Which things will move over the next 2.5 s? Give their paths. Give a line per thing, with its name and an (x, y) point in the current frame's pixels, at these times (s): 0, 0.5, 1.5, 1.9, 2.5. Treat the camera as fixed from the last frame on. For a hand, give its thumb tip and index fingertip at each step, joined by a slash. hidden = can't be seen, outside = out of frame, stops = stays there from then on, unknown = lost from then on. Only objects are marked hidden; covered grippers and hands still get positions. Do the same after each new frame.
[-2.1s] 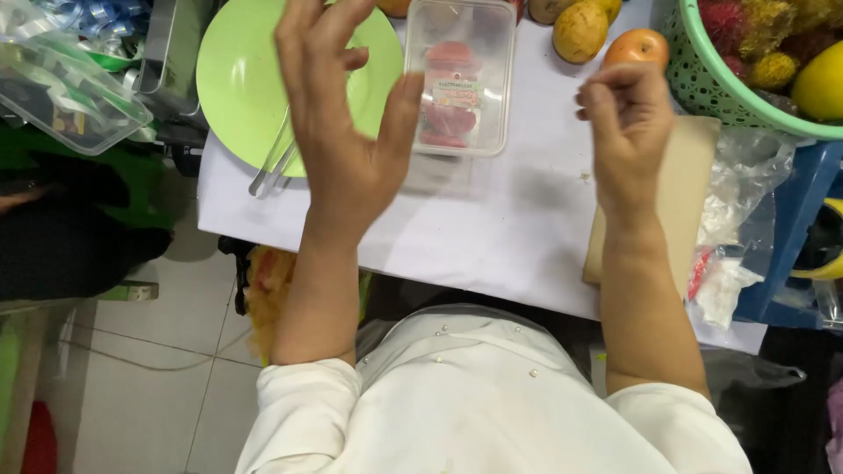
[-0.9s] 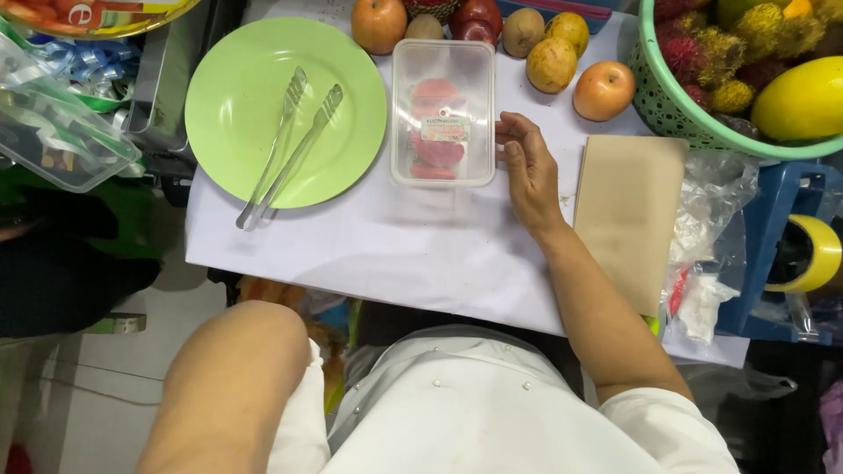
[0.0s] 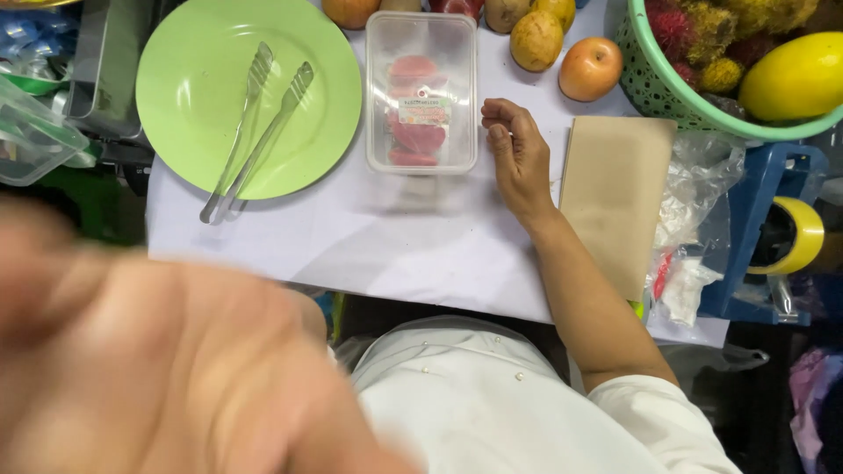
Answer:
clear lidded plastic box with red fruit: (421, 93) (432, 88) (438, 94) (434, 94) (441, 111)
left hand: (318, 68)/(264, 4) (376, 39)/(374, 12) (413, 62)/(391, 12) (405, 54)/(386, 7) (397, 55)/(391, 23)
right hand: (500, 124)/(488, 105) (492, 126)/(490, 108) (518, 116)/(517, 101) (514, 114)/(515, 98) (508, 120)/(510, 102)

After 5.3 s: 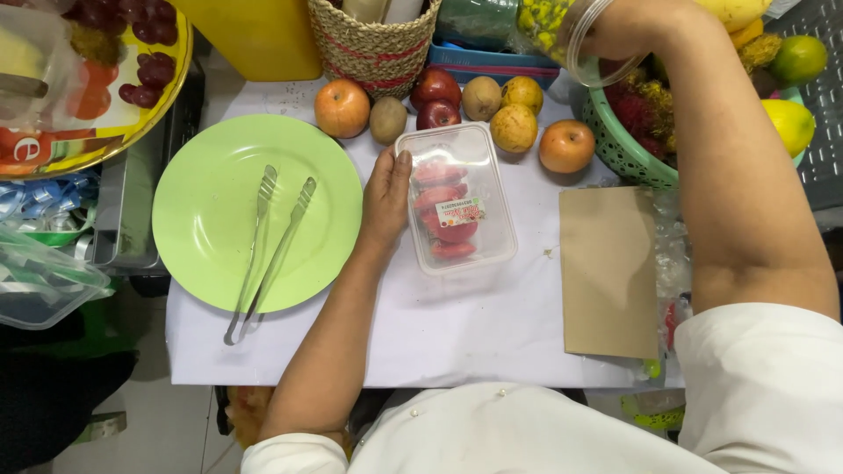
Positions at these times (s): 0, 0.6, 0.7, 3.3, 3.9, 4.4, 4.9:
small yellow flower sprig: hidden hidden hidden (663, 29) (468, 174) (450, 163) (453, 161)
clear plastic jar of yellow flowers: (569, 29) (548, 35) (549, 28) (562, 45) stops
left hand: (405, 153)/(415, 157) (405, 154)/(418, 160) (405, 155)/(418, 156) (404, 160)/(417, 160) (421, 171)/(398, 130) (431, 191)/(436, 172) (433, 189)/(436, 165)
right hand: (583, 45)/(568, 46) (565, 46)/(559, 32) (562, 30)/(566, 30) (688, 6)/(707, 9) (473, 159)/(458, 163) (482, 159)/(471, 150) (466, 166)/(462, 157)

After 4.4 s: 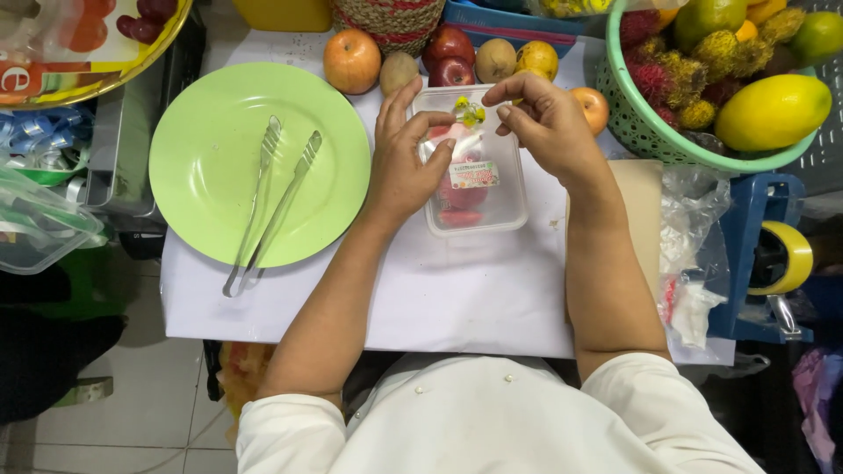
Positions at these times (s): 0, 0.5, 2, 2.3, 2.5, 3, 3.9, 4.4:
small yellow flower sprig: (468, 112) (471, 110) (469, 126) (467, 127) (465, 127) (467, 126) (459, 133) (462, 121)
left hand: (447, 142)/(453, 122) (449, 139)/(454, 113) (458, 138)/(462, 111) (461, 140)/(468, 114) (459, 141)/(463, 107) (456, 134)/(467, 115) (450, 125)/(454, 117) (461, 127)/(450, 111)
right hand: (501, 109)/(491, 99) (484, 118)/(481, 107) (494, 131)/(481, 117) (480, 131)/(479, 122) (474, 130)/(478, 110) (468, 131)/(473, 113) (469, 132)/(467, 118) (468, 119)/(468, 108)

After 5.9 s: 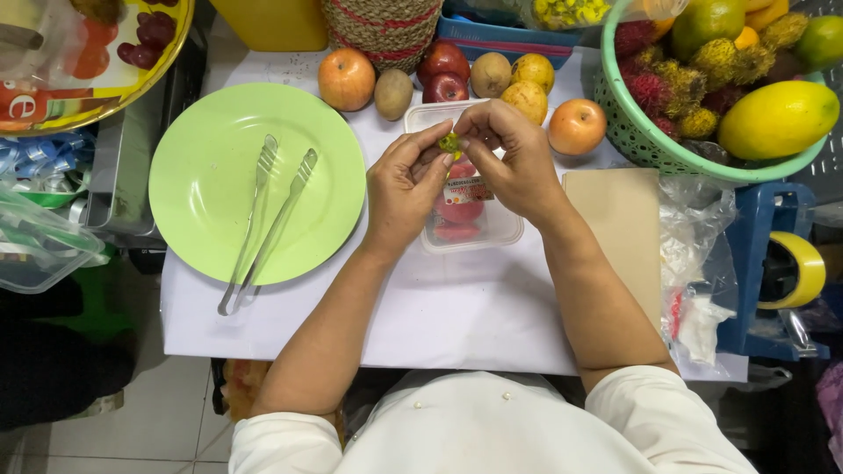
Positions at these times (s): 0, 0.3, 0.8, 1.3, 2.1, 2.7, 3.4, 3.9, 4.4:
left hand: (445, 159)/(444, 123) (444, 157)/(443, 122) (445, 151)/(442, 121) (442, 152)/(431, 125) (438, 155)/(436, 121) (441, 149)/(433, 132) (440, 148)/(435, 137) (440, 146)/(439, 146) (434, 148)/(430, 146)

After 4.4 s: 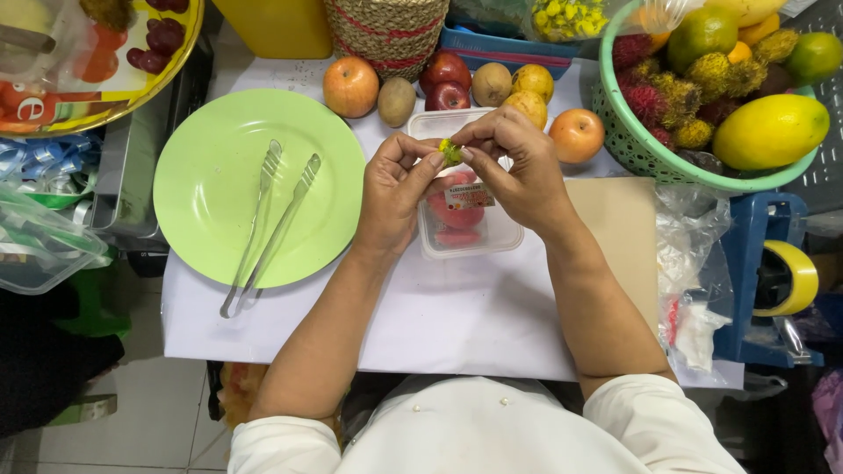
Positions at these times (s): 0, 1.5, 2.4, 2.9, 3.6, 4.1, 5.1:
strip of clear tape: hidden hidden hidden (787, 328) (792, 324) (799, 330) (806, 347)
right hand: (460, 148)/(455, 136) (519, 178)/(508, 166) (595, 240)/(579, 181) (800, 343)/(821, 330) (805, 335)/(809, 333) (818, 347)/(806, 353) (814, 353)/(808, 359)

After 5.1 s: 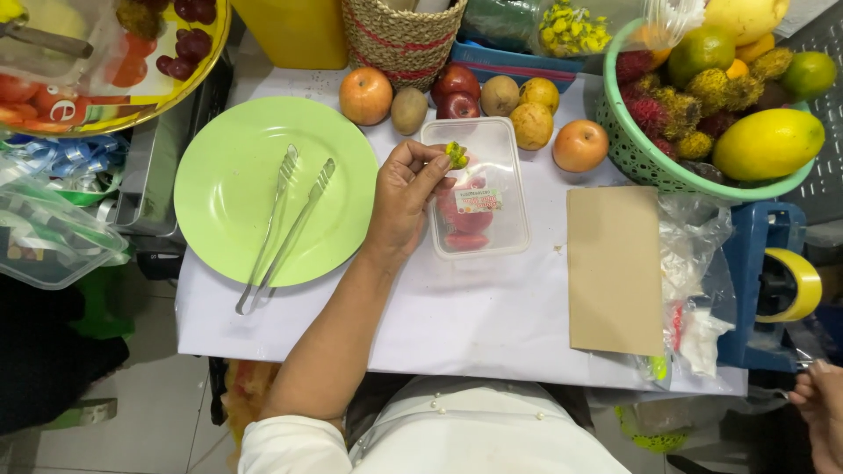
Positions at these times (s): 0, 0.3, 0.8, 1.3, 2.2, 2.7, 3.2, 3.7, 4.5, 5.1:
strip of clear tape: (806, 355) (802, 351) (799, 345) (794, 343) (795, 343) (793, 343) hidden hidden (486, 166) hidden
right hand: (814, 362)/(808, 367) (802, 362)/(797, 368) (805, 367)/(798, 367) (798, 364)/(804, 372) (803, 366)/(806, 372) (803, 364)/(801, 371) (815, 357)/(793, 359) (624, 215)/(637, 205) (497, 169)/(497, 156) (565, 149)/(571, 135)

